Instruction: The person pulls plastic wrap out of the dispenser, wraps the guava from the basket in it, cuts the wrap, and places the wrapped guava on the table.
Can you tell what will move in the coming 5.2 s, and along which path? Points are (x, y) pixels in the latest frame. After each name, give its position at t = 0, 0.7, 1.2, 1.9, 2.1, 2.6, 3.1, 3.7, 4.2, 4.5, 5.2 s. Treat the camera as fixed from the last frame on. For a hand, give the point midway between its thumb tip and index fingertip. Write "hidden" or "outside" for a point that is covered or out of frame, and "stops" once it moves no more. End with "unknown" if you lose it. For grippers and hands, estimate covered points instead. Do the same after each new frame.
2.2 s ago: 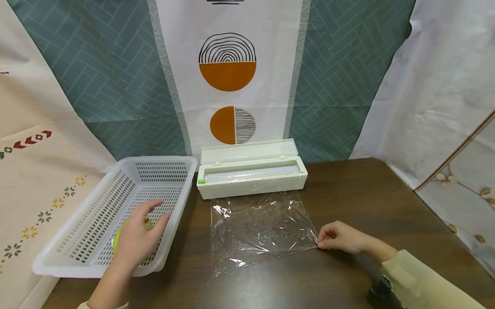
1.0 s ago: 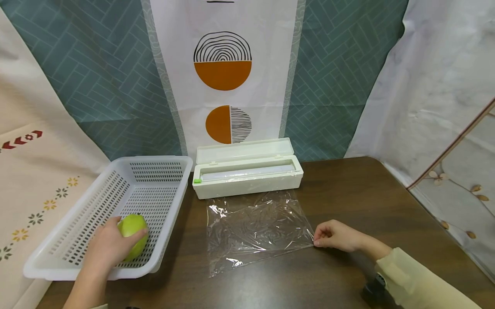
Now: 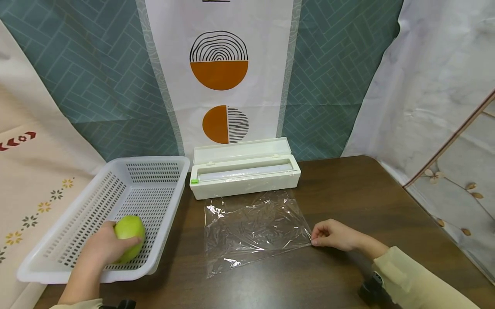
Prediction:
green guava: (128, 238) (130, 224) (131, 216) (131, 208) (133, 206) (145, 201) (161, 200) (175, 199) (191, 198) (201, 201) (213, 204)
left hand: (123, 231) (122, 219) (125, 213) (125, 204) (124, 203) (136, 199) (153, 196) (169, 196) (186, 198) (196, 200) (208, 204)

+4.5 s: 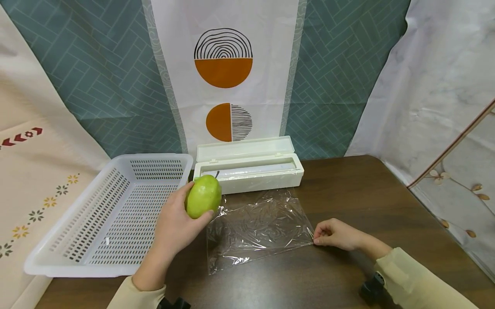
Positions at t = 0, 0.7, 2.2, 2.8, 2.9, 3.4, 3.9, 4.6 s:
green guava: (204, 198) (216, 202) (249, 211) (257, 212) (257, 212) (263, 215) stops
clear plastic wrap sheet: (258, 229) (259, 229) (263, 231) (265, 231) stops
left hand: (199, 198) (211, 202) (247, 212) (255, 214) (256, 214) (261, 216) (262, 218) (254, 220)
right hand: (314, 244) (314, 244) (315, 246) (320, 257) (320, 259) (320, 263) (320, 263) (318, 256)

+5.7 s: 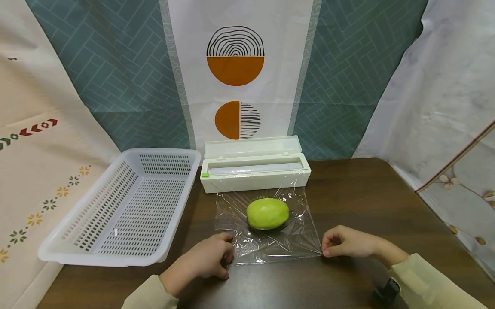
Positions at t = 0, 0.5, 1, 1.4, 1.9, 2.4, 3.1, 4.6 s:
clear plastic wrap sheet: (268, 233) (268, 232) (268, 230) (268, 217) (268, 205) (263, 207) (264, 207) (264, 200)
left hand: (224, 272) (223, 262) (222, 251) (220, 229) (220, 211) (224, 211) (225, 205) (263, 218)
right hand: (323, 256) (325, 254) (327, 244) (324, 221) (315, 201) (276, 204) (265, 202) (266, 205)

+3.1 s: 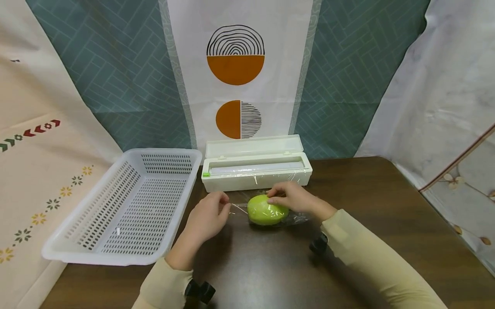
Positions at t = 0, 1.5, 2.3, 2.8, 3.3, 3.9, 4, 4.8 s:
clear plastic wrap sheet: (265, 206) (265, 200) (263, 198) (263, 198) (263, 197) stops
left hand: (226, 204) (264, 217) (262, 212) (261, 209) (261, 209) (263, 204) (263, 204) (261, 211)
right hand: (266, 201) (267, 205) (264, 212) (264, 208) (264, 206) (264, 200) (264, 201) (263, 210)

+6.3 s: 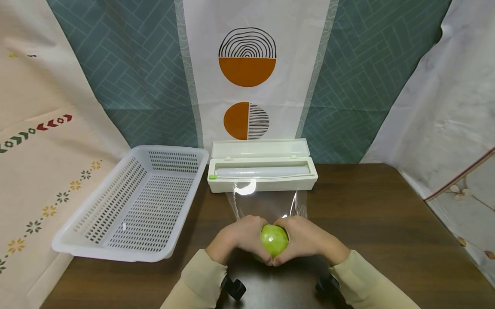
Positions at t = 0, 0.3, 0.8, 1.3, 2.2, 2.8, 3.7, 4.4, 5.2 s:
green guava: (274, 239) (275, 243) (274, 237) (276, 235) (276, 226) (275, 219) (271, 211) (269, 205) (268, 202)
clear plastic wrap sheet: (270, 210) (270, 211) (271, 206) (271, 205) (271, 201) (270, 198) (268, 195) stops
left hand: (266, 251) (266, 254) (271, 233) (269, 238) (268, 226) (266, 223) (263, 215) (264, 206) (261, 200)
right hand: (271, 250) (273, 253) (274, 247) (270, 237) (270, 229) (268, 220) (268, 212) (271, 208) (272, 199)

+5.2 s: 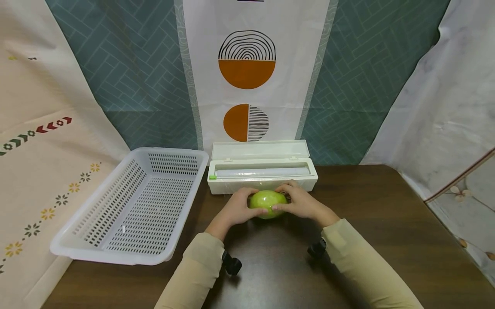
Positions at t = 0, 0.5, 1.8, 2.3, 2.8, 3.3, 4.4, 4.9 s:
green guava: (268, 204) (268, 204) (256, 210) (256, 210) (256, 210) (256, 210) hidden hidden
clear plastic wrap sheet: (268, 195) (268, 195) (241, 207) stops
left hand: (261, 201) (260, 200) (217, 178) (216, 177) (211, 179) (213, 180) (214, 180) (209, 179)
right hand: (272, 201) (272, 203) (246, 190) (234, 184) (225, 178) (217, 176) stops

